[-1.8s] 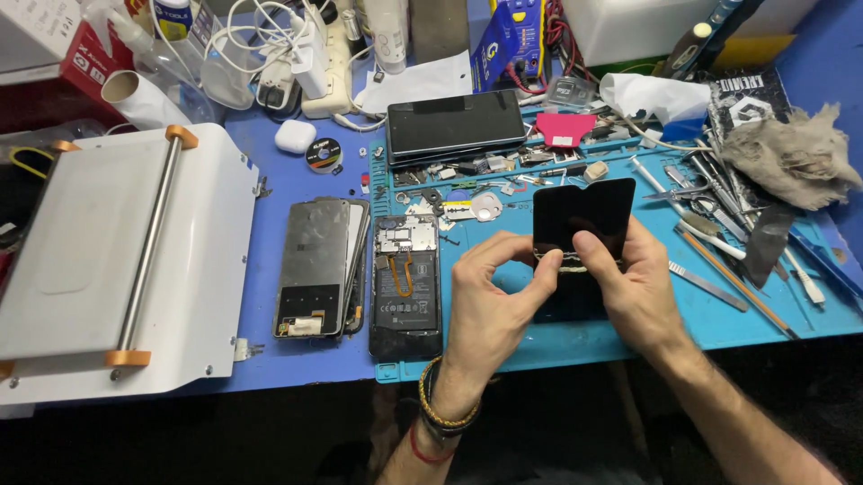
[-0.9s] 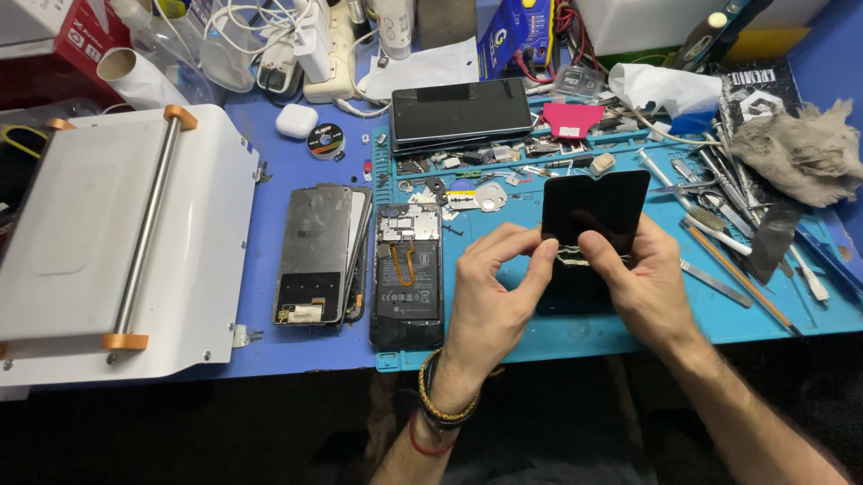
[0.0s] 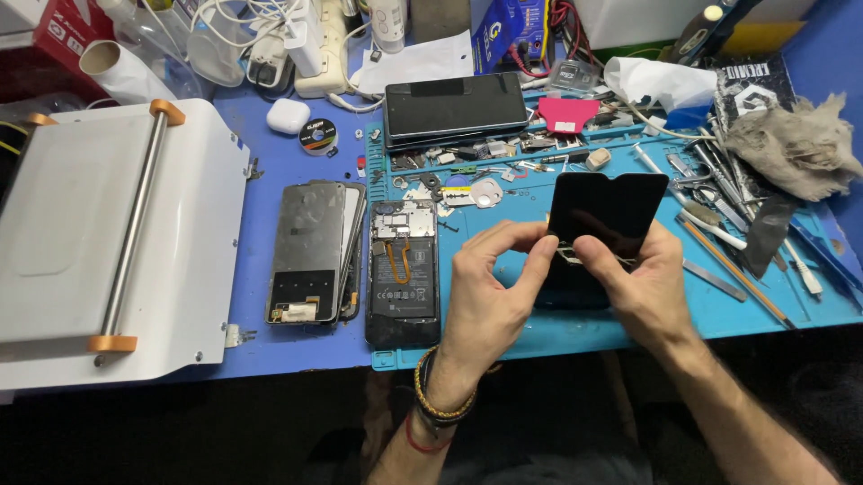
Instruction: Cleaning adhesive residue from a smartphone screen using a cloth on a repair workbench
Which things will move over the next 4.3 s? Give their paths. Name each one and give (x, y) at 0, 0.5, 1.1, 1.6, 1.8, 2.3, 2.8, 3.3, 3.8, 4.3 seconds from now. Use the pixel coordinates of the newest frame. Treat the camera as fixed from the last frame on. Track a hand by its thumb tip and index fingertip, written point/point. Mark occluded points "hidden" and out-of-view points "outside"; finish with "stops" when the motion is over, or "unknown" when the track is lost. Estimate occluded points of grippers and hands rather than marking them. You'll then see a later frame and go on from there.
left hand: (554, 239)/(558, 234) (537, 232)/(553, 231) (560, 257)/(562, 234) (554, 241)/(556, 234) (555, 245)/(556, 236) (534, 246)/(551, 232) (555, 238)/(558, 231) (556, 248)/(560, 227) (553, 240)/(562, 239) (557, 249)/(559, 236)
right hand: (576, 242)/(587, 231) (576, 247)/(587, 232) (577, 233)/(629, 198) (573, 243)/(612, 206) (570, 242)/(605, 198) (567, 246)/(606, 215) (585, 228)/(619, 179) (584, 239)/(626, 183) (583, 245)/(638, 174) (582, 250)/(609, 205)

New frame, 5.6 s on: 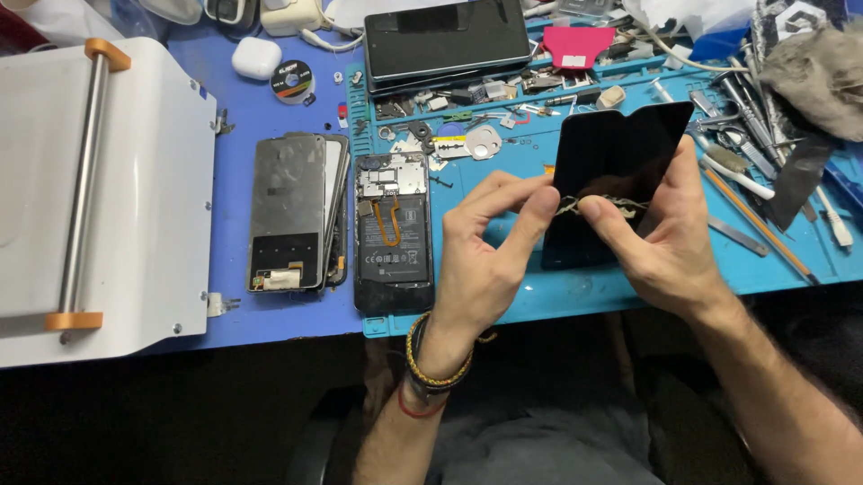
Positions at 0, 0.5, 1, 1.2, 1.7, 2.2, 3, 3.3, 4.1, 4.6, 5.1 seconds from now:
left hand: (553, 197)/(563, 184) (557, 208)/(561, 171) (553, 206)/(568, 186) (564, 198)/(569, 186) (568, 213)/(576, 197) (583, 202)/(574, 195) (580, 212)/(578, 201) (585, 206)/(579, 198) (580, 202)/(572, 206) (567, 216)/(575, 207) (579, 204)/(567, 200)
right hand: (588, 201)/(626, 147) (598, 197)/(626, 133) (579, 203)/(623, 144) (573, 214)/(610, 155) (600, 191)/(614, 147) (600, 212)/(624, 156) (604, 202)/(622, 145) (612, 209)/(622, 151) (613, 213)/(622, 149) (621, 202)/(615, 150) (588, 212)/(611, 156)

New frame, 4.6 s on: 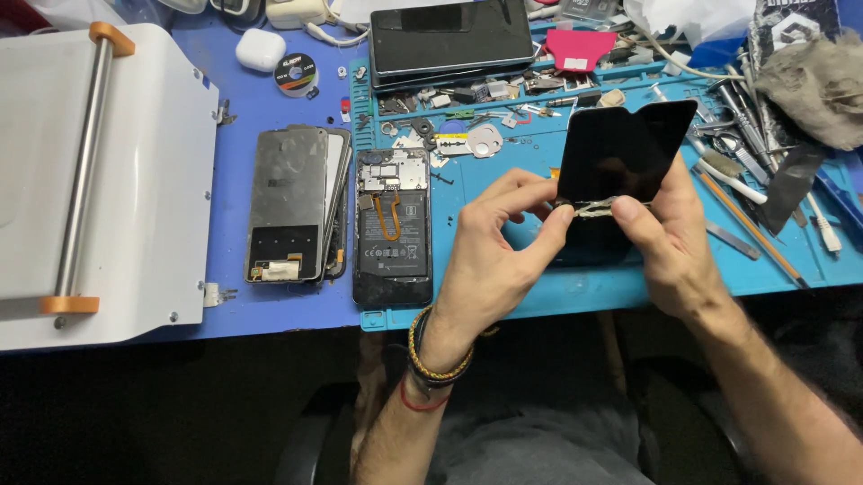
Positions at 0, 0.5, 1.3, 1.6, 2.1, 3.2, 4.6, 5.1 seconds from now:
left hand: (569, 211)/(577, 203) (581, 200)/(569, 196) (593, 203)/(581, 211) (590, 206)/(579, 215) (604, 220)/(580, 211) (565, 188)/(572, 207) (616, 185)/(609, 165) (618, 195)/(615, 185)
right hand: (621, 200)/(616, 149) (588, 210)/(612, 156) (607, 215)/(615, 169) (614, 218)/(610, 159) (605, 205)/(610, 157) (620, 204)/(616, 152) (621, 201)/(624, 190) (631, 194)/(632, 207)

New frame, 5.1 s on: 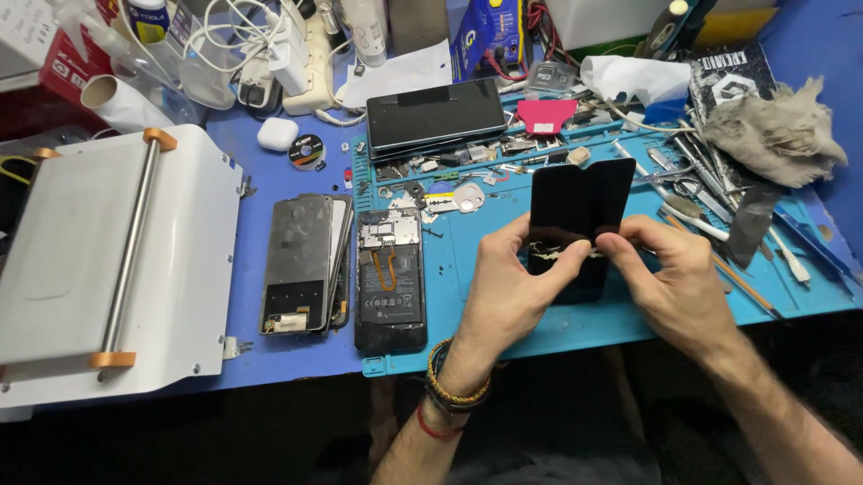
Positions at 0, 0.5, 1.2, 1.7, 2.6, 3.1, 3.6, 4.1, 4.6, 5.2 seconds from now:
left hand: (584, 244)/(582, 235) (585, 242)/(581, 232) (591, 242)/(590, 232) (590, 254)/(596, 253) (595, 259)/(597, 256) (604, 259)/(599, 243) (604, 266)/(585, 224) (595, 252)/(581, 240) (586, 258)/(579, 246) (582, 258)/(579, 251)
right hand: (603, 241)/(607, 252) (601, 255)/(598, 264) (600, 258)/(599, 253) (608, 245)/(607, 255) (614, 250)/(611, 260) (607, 269)/(605, 261) (613, 252)/(616, 264) (609, 259)/(610, 259) (605, 250)/(609, 245) (607, 261)/(603, 245)

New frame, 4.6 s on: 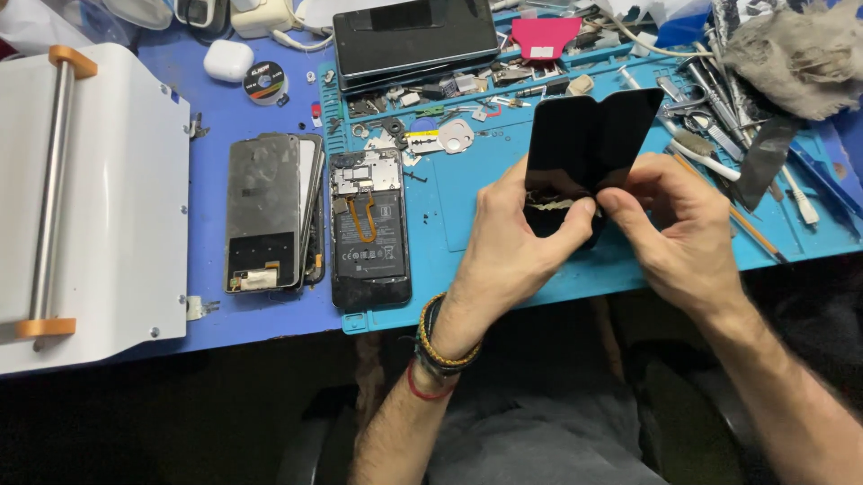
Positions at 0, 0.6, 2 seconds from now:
left hand: (587, 203)/(579, 189) (582, 203)/(579, 195) (563, 190)/(572, 179)
right hand: (605, 194)/(610, 188) (606, 206)/(603, 188) (586, 199)/(574, 169)

